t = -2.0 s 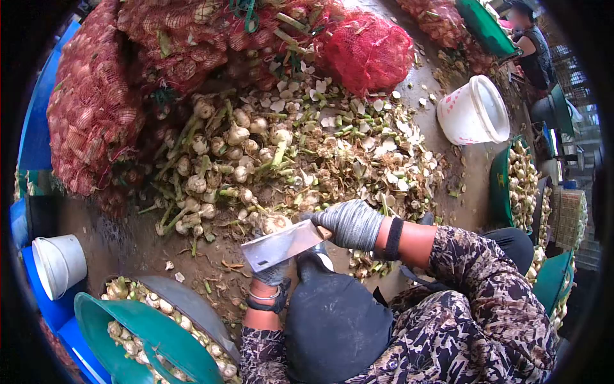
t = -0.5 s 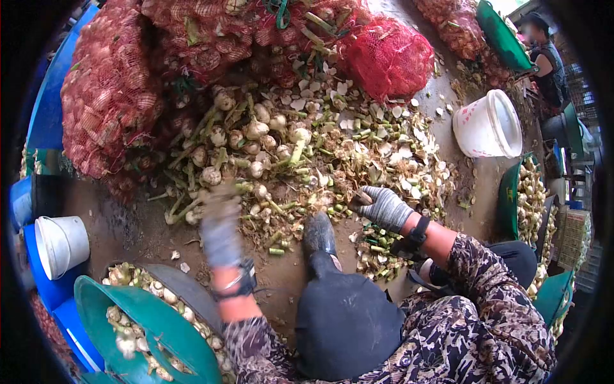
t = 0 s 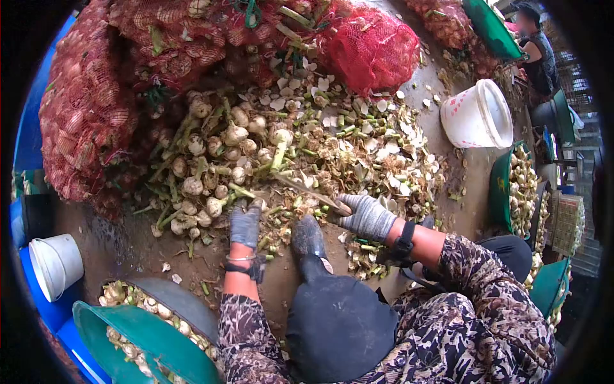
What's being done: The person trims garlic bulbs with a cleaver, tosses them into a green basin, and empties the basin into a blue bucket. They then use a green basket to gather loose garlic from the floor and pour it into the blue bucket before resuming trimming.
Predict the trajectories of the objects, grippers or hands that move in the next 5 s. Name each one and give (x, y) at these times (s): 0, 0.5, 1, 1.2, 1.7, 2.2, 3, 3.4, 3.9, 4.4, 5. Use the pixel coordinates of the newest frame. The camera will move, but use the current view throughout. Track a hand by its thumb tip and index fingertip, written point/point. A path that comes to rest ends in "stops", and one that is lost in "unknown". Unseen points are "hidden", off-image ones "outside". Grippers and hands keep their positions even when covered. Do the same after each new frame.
steel cleaver: (309, 192) (343, 199) (314, 163) (304, 167) (289, 245) (324, 191) (314, 202) (270, 235) (322, 141) (291, 219) (313, 197)
garlic bulb: (243, 203) (286, 227) (289, 213) (286, 211) (291, 215) (289, 247) hidden hidden hidden hidden hidden
garlic bulb: (214, 206) (214, 206) (214, 206) (214, 206) (214, 206) (214, 206) (211, 207) (236, 212) (298, 222) (294, 229) (289, 236)
left hand: (258, 198)/(258, 196) (290, 232)/(275, 217) (301, 224)/(297, 207) (293, 220)/(293, 204) (304, 233)/(305, 221) (298, 256)/(289, 237) (230, 215)/(219, 201) (279, 233)/(274, 219) (305, 244)/(293, 202) (292, 232)/(282, 211) (313, 255)/(295, 233)
right hand: (331, 217)/(334, 207) (346, 219)/(348, 207) (312, 217)/(316, 215) (313, 216)/(313, 205) (345, 234)/(338, 225) (361, 205)/(358, 198) (346, 217)/(348, 206) (322, 229)/(315, 216) (322, 189)/(324, 200) (338, 222)/(336, 212) (360, 199)/(355, 192)

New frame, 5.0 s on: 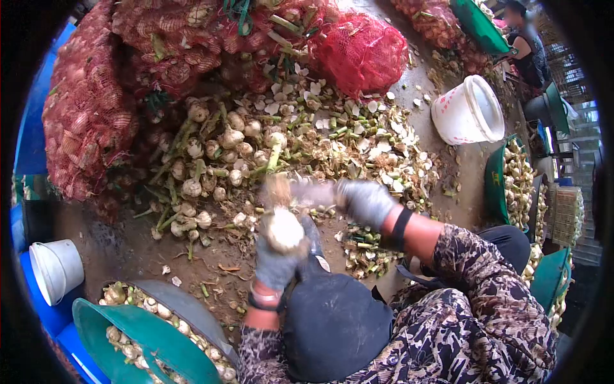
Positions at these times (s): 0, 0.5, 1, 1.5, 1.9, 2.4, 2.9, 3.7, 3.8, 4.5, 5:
steel cleaver: (307, 194) (309, 174) (314, 182) (281, 226) (325, 196) (295, 176) (277, 244) (312, 172) (309, 181) (287, 227) (309, 191)
garlic bulb: (284, 230) outside hidden hidden hidden hidden hidden hidden hidden hidden hidden
garlic bulb: hidden hidden (208, 223) (243, 223) (294, 223) (276, 207) (280, 214) (89, 373) (104, 365) hidden hidden
garlic bulb: hidden hidden hidden (216, 235) (216, 235) (216, 235) (216, 235) (216, 235) (216, 235) (242, 240) (276, 246)
left hand: (307, 249)/(289, 227) (139, 248)/(130, 236) (218, 220)/(200, 221) (266, 229)/(259, 217) (303, 236)/(299, 209) (279, 223)/(283, 199) (293, 233)/(288, 218) (128, 368)/(94, 309) (149, 275)/(137, 247) (237, 242)/(225, 242) (277, 229)/(279, 224)
right hand: (352, 194)/(347, 188) (338, 191)/(341, 182) (342, 202)/(344, 192) (322, 234)/(321, 222) (317, 215)/(323, 198) (304, 217)/(306, 206) (330, 224)/(326, 219) (342, 189)/(342, 181) (340, 195)/(339, 186) (325, 226)/(324, 218) (337, 209)/(335, 199)

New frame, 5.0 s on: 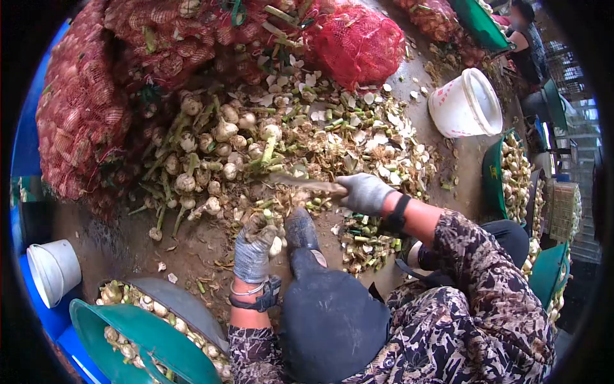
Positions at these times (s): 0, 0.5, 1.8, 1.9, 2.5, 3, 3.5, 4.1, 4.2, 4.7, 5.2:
steel cleaver: (305, 183) (300, 140) (280, 229) (282, 230) (323, 177) (317, 191) (273, 229) (295, 237) (307, 198) (299, 162) (300, 208)
garlic bulb: (271, 240) (277, 208) (288, 205) (288, 206) hidden hidden hidden hidden hidden hidden hidden
garlic bulb: (212, 204) (212, 204) (212, 204) (212, 204) (212, 204) (206, 203) (264, 212) (287, 216) (288, 229) (304, 211) (279, 205)
left hand: (272, 223)/(275, 218) (265, 214)/(272, 201) (307, 224)/(300, 211) (307, 223)/(301, 210) (109, 337)/(96, 302) (217, 213)/(202, 197) (256, 224)/(261, 213) (303, 236)/(300, 223) (307, 237)/(296, 218) (305, 212)/(292, 185) (278, 213)/(275, 203)
right hand: (333, 202)/(331, 191) (303, 193)/(309, 197) (338, 221)/(329, 212) (339, 222)/(331, 213) (356, 195)/(356, 187) (348, 206)/(347, 196) (322, 224)/(317, 216) (336, 215)/(323, 207) (348, 196)/(340, 189) (310, 216)/(306, 200) (346, 209)/(340, 199)

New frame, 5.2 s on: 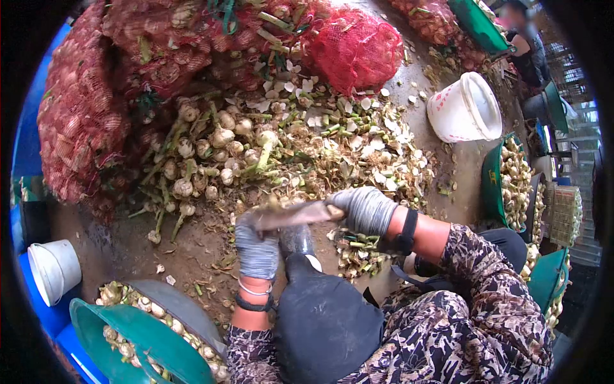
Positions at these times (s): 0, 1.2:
steel cleaver: (293, 215) (284, 202)
garlic bulb with stalk: (226, 177) (234, 211)
left hand: (271, 220)/(268, 210) (222, 212)/(232, 196)
right hand: (338, 217)/(333, 206) (321, 218)/(317, 203)

